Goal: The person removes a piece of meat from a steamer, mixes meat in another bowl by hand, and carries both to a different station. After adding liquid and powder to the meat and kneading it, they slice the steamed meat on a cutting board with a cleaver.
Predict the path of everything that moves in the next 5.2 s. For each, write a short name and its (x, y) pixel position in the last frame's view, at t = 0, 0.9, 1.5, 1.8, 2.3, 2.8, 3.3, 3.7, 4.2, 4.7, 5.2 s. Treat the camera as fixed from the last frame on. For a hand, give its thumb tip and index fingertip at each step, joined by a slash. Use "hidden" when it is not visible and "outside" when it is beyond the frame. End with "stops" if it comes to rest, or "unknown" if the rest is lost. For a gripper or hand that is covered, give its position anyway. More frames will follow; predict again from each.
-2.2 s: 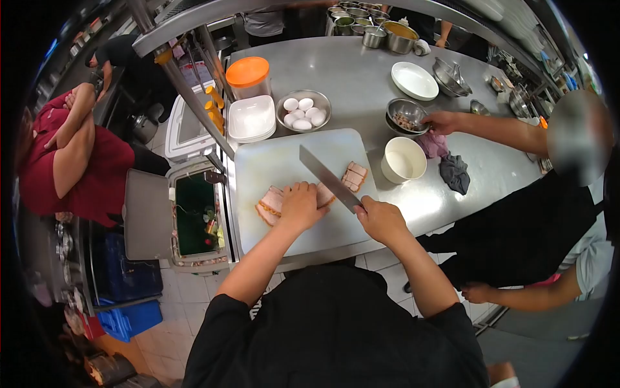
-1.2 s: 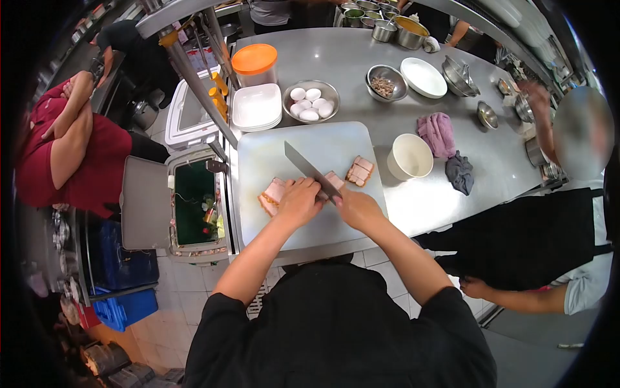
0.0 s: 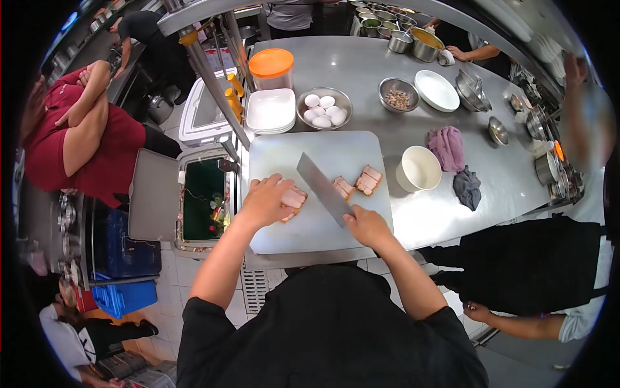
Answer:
steel cleaver: (325, 189) (340, 178) (335, 207) (321, 187) (328, 209) (337, 184) (327, 179) (328, 181) (307, 183) (264, 202) (265, 211)
pork belly piece: (342, 188) (356, 180) (349, 183) stops
pork belly piece: (294, 199) (335, 208) (326, 213) (327, 213) (330, 210) (332, 208) (333, 210) (327, 209) stops
left hand: (288, 207)/(290, 182) (336, 221)/(337, 194) (331, 222)/(319, 203) (328, 222)/(319, 203) (319, 224)/(314, 205) (324, 212)/(321, 197) (328, 207)/(328, 198) (282, 216)/(295, 206) (277, 229)/(268, 210) (278, 226)/(268, 211) (267, 222)/(263, 218)
right hand: (348, 214)/(354, 215) (360, 206)/(365, 207) (360, 240)/(368, 239) (341, 216)/(349, 216) (354, 239)/(363, 240) (360, 218)/(367, 218) (346, 209)/(353, 208) (348, 208)/(353, 205) (333, 219)/(341, 221) (297, 229)/(305, 227) (299, 233)/(308, 231)

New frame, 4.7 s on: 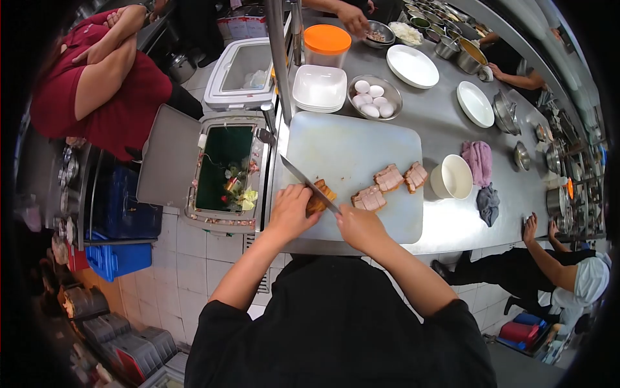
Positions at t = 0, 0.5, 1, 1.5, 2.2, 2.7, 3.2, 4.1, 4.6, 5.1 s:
steel cleaver: (309, 183) (310, 193) (330, 179) (319, 168) (254, 170) (262, 169) stops
pork belly piece: (388, 178) (388, 178) (388, 178) (388, 178) (388, 178) (388, 178) (395, 178) (417, 177) (415, 178) (420, 176)
left hand: (318, 211)/(311, 193) (306, 205)/(303, 200) (313, 188)/(313, 180) (313, 186)/(313, 179) (213, 240)/(214, 237) (248, 231)/(250, 230) (394, 195)/(393, 166) (420, 186)/(417, 161) (418, 174)/(401, 160) (371, 215)/(374, 181)
right hand: (340, 218)/(348, 217) (343, 222)/(351, 222) (361, 208)/(367, 204) (346, 195)/(354, 193) (286, 172)/(286, 168) (249, 219)/(242, 213) (410, 184)/(402, 165) (428, 179)/(418, 159) (427, 171)/(415, 155) (391, 211)/(388, 187)

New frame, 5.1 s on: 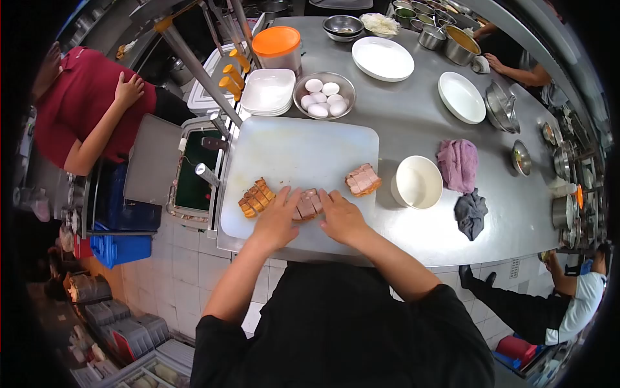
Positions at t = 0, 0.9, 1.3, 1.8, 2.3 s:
pork belly piece: (308, 204) (359, 179) (362, 176) hidden hidden
pork belly piece with browned skin: (257, 198) (256, 198) (256, 198) (359, 176) (376, 176)
left hand: (297, 222)/(298, 186) (285, 188)/(271, 160) (254, 215)/(243, 182) (352, 193)/(352, 154) (384, 181)/(387, 154)
right hand: (324, 219)/(322, 193) (368, 184)/(366, 158) (269, 203)/(263, 178) (368, 189)/(371, 157) (364, 213)/(385, 191)

